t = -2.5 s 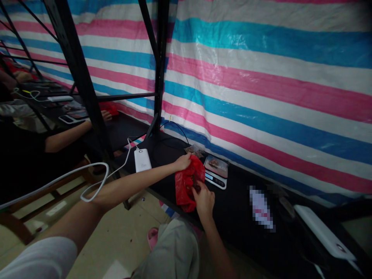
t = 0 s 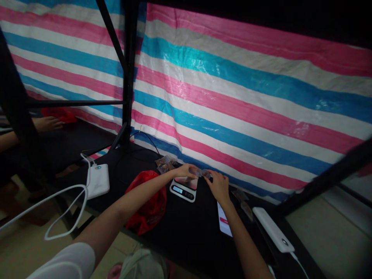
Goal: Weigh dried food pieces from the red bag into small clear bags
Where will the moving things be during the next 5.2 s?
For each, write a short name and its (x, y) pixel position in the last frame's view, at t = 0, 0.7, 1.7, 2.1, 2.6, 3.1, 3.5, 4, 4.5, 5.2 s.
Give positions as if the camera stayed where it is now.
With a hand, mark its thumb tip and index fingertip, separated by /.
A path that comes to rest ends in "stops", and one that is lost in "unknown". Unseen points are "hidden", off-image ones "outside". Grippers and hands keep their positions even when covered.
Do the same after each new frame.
red plastic bag: (146, 203) (146, 203) (145, 201) (145, 199) (159, 200) (160, 199) (160, 199) (160, 199) (161, 203) (171, 206)
small clear plastic cup: (208, 175) (202, 168) (135, 244) (150, 229) (182, 191) (187, 194) (192, 199) (194, 208) (192, 204) (177, 215)
right hand: (207, 177)/(207, 172) (206, 170)/(202, 164) (136, 249)/(138, 232) (149, 236)/(150, 223) (182, 194)/(179, 184) (186, 196)/(185, 187) (191, 202)/(191, 194) (192, 212)/(193, 203) (191, 210)/(193, 198) (177, 219)/(177, 212)

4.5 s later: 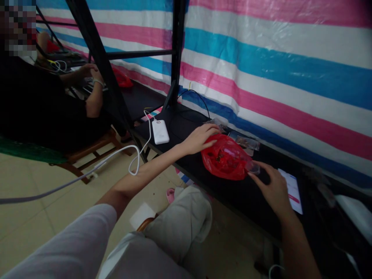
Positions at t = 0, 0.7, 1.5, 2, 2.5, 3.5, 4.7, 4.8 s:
red plastic bag: (225, 157) (227, 163) (232, 165) (242, 169) (211, 152) (190, 138) stops
small clear plastic cup: (253, 167) (230, 173) (237, 170) (242, 174) (241, 168) (260, 172) (271, 130) (270, 129)
small clear bag of dried food: (246, 143) (246, 143) (246, 143) (246, 143) (246, 143) (249, 143) (255, 137) (254, 136)
left hand: (215, 142)/(219, 135) (223, 153)/(217, 151) (234, 157)/(224, 161) (246, 154)/(241, 161) (211, 138)/(207, 143) (256, 151)/(259, 142) (263, 139)/(265, 129) (263, 137)/(264, 129)
right hand: (251, 172)/(254, 163) (231, 176)/(230, 170) (237, 173)/(238, 171) (241, 176)/(241, 170) (240, 170)/(243, 163) (255, 174)/(261, 168) (276, 131)/(266, 128) (277, 130)/(267, 126)

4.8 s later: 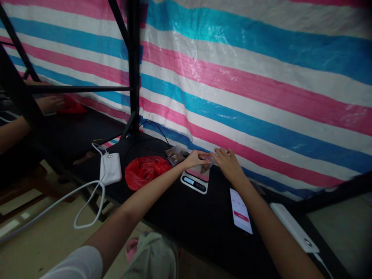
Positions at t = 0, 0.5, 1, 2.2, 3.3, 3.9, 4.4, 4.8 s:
red plastic bag: (146, 172) (146, 172) (146, 172) (148, 173) (148, 178) (155, 178) (156, 174) (152, 175)
small clear plastic cup: (213, 157) (216, 184) (216, 185) (218, 184) (148, 189) (148, 188) (156, 186) (150, 187)
small clear bag of dried food: (206, 164) (203, 166) (199, 169) stops
left hand: (210, 165)/(211, 156) (206, 169)/(209, 162) (191, 166)/(192, 165) (158, 181)/(162, 178) (127, 194)/(126, 185) (130, 183)/(137, 178) (135, 176)/(137, 173) (135, 174)/(139, 170)
right hand: (218, 159)/(211, 155) (214, 184)/(218, 180) (213, 187)/(220, 180) (214, 185)/(221, 181) (149, 193)/(147, 184) (148, 192)/(148, 183) (150, 188)/(155, 181) (148, 190)/(152, 181)

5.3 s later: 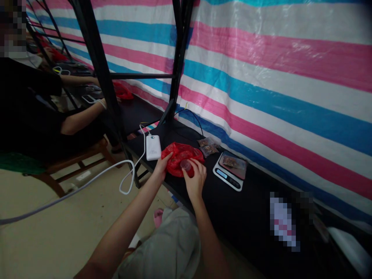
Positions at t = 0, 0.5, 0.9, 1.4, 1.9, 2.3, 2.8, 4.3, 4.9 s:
left hand: (175, 153)/(174, 151) (176, 153)/(174, 152) (181, 153)/(181, 154) (176, 152)/(175, 150) (173, 159)/(167, 150) (169, 164)/(170, 162) (169, 159)/(168, 153) (183, 164)/(172, 147) (174, 158)/(166, 146)

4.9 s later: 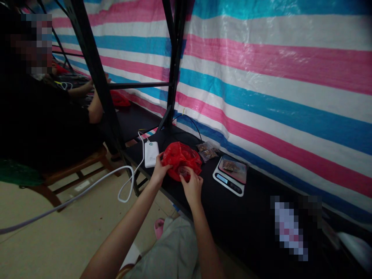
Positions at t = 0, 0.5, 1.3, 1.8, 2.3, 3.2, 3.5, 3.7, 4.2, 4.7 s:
small clear plastic cup: (184, 173) (233, 180) (256, 161) (253, 160) (258, 177) (255, 190) stops
small clear bag of dried food: (233, 167) (233, 167) (235, 164) (239, 169) (236, 163) (233, 168) (233, 168) (233, 168) (233, 168) (214, 174)
left hand: (172, 164)/(164, 152) (200, 171)/(202, 157) (245, 165)/(244, 157) (248, 169)/(244, 160) (242, 167)/(244, 160) (170, 216)/(174, 216) (129, 237)/(132, 238) (115, 252)/(118, 251) (120, 251)/(122, 253) (176, 234)/(184, 229)
right hand: (182, 174)/(185, 168) (229, 181)/(234, 174) (259, 165)/(255, 157) (254, 159)/(250, 159) (258, 178)/(260, 173) (259, 194)/(264, 186) (257, 202)/(254, 189) (248, 204)/(243, 192) (243, 171)/(246, 172) (223, 172)/(221, 171)

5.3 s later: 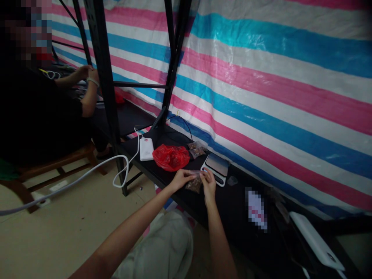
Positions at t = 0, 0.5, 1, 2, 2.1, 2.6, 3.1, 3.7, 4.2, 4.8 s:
small clear bag of dried food: (195, 182) (196, 184) (199, 185) (193, 185) (192, 184) (193, 185) (191, 184) (189, 186) (187, 187) (189, 189)
left hand: (197, 177)/(196, 178) (199, 186)/(196, 182) (200, 187)/(199, 183) (193, 174)/(193, 175) (192, 174)/(192, 174) (192, 173)/(192, 174) (189, 171)/(189, 172) (192, 173)/(191, 175) (189, 173)/(188, 175) (195, 179)/(192, 179)
right hand: (201, 174)/(203, 169) (198, 176)/(198, 174) (203, 176)/(204, 174) (198, 177)/(197, 175) (200, 177)/(199, 176) (203, 178)/(201, 177) (200, 177)/(199, 178) (195, 177)/(195, 178) (194, 178)/(194, 180) (196, 178)/(195, 181)

